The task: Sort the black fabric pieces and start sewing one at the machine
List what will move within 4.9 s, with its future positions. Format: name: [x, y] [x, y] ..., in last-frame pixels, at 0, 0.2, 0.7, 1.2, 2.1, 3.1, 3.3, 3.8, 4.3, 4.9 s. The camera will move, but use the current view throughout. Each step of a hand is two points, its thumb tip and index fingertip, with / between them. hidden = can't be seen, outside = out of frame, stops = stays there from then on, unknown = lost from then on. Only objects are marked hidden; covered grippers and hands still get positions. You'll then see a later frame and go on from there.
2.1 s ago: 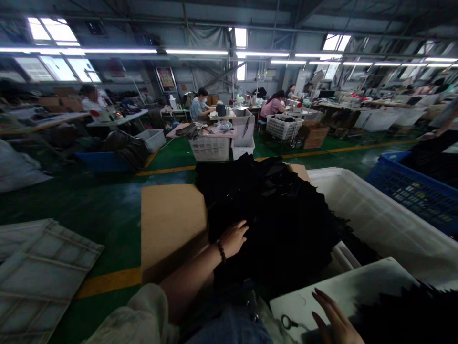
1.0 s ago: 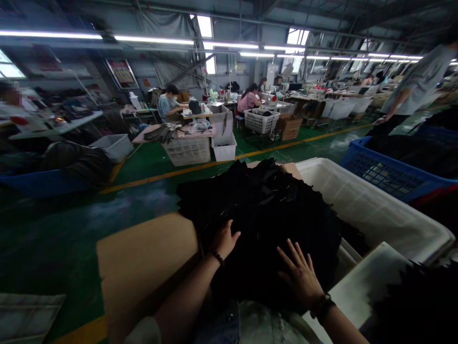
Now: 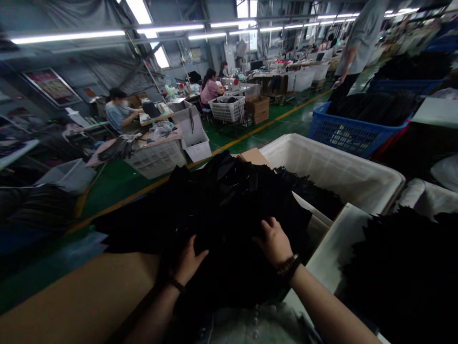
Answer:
stack of black fabric pieces: [233, 260] [226, 255] [234, 256] [246, 266] [280, 257] [260, 259] [260, 261] [259, 262] [257, 262] [254, 261]
right hand: [257, 236]/[259, 226] [250, 244]/[238, 230] [257, 233]/[253, 232] [268, 250]/[264, 231] unknown

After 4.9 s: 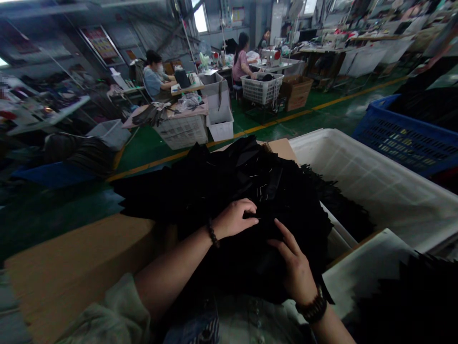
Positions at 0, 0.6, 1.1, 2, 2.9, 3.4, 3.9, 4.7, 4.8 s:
stack of black fabric pieces: [258, 260] [256, 261] [258, 262] [257, 260] [270, 276] [319, 305] [335, 268] [274, 254] [274, 255]
left hand: [257, 221]/[257, 219] [255, 215]/[259, 213] [275, 238]/[284, 226] [245, 205]/[250, 198] [271, 257]/[281, 255] outside/[294, 271] [305, 314]/[326, 303] [244, 217]/[245, 219] [242, 216]/[245, 219]
right hand: [281, 254]/[265, 242] [289, 257]/[271, 240] [286, 259]/[272, 252] [294, 260]/[278, 238] [291, 263]/[275, 258] [346, 292]/[328, 278] unknown

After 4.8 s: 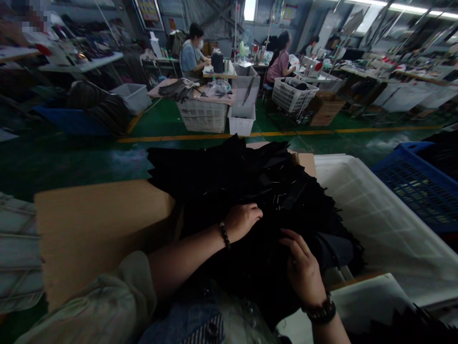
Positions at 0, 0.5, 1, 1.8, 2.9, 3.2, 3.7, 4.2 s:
stack of black fabric pieces: [286, 266] [284, 267] [284, 268] [284, 269] [362, 325] [287, 287] [274, 273] [272, 274]
left hand: [258, 218]/[260, 221] [266, 230]/[265, 236] [249, 219]/[254, 213] [245, 214]/[247, 217] [250, 224]/[252, 222] [250, 223]/[253, 220] [259, 236]/[260, 237] [248, 213]/[253, 209]
right hand: [296, 256]/[279, 244] [294, 257]/[278, 246] [309, 274]/[292, 255] [304, 274]/[283, 260] [375, 322]/[361, 304] [301, 285]/[280, 266] [284, 269]/[267, 254] [286, 273]/[267, 253]

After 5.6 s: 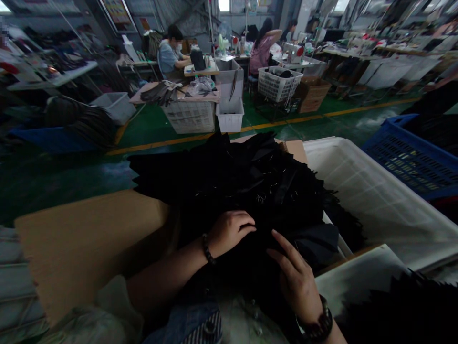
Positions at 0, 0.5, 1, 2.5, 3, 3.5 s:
stack of black fabric pieces: [268, 263] [274, 266] [269, 259] outside hidden hidden
left hand: [256, 229]/[257, 230] [249, 227]/[255, 221] [253, 226]/[253, 226] [255, 338]/[283, 294] unknown
right hand: [286, 264]/[268, 254] [304, 277]/[287, 259] [291, 271]/[270, 259] unknown

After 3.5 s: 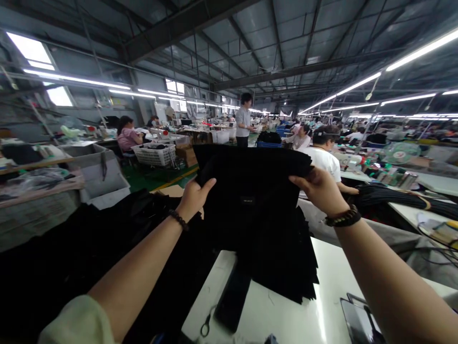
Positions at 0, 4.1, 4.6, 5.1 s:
stack of black fabric pieces: [250, 196] [234, 240] stops
left hand: [216, 178]/[213, 176] [92, 308]/[83, 301] [108, 291]/[97, 285] [106, 288]/[98, 288]
right hand: [288, 179]/[287, 171] [183, 318]/[174, 333] [176, 285]/[177, 274] [166, 258]/[172, 248]

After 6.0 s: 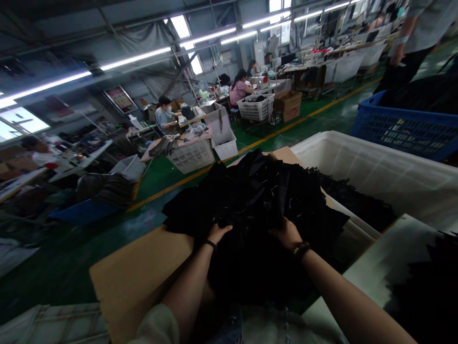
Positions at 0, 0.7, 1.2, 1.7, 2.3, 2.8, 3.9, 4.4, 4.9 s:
stack of black fabric pieces with loose threads: [254, 226] [261, 225] [300, 245] [306, 252] [295, 252] [292, 256] [295, 257] [291, 253] [280, 249]
left hand: [233, 227]/[229, 220] [236, 229]/[233, 223] [274, 280]/[268, 259] [281, 287]/[277, 273] [236, 242]/[246, 244] [246, 246]/[249, 247] [268, 275]/[278, 262] [268, 255]/[277, 254] [260, 197]/[265, 199]
right hand: [271, 224]/[274, 221] [278, 229]/[279, 219] [314, 234]/[306, 221] [316, 224]/[312, 212] [280, 286]/[261, 265] [281, 275]/[271, 250] [299, 279]/[286, 253] [300, 289]/[280, 272] [290, 277]/[279, 273]

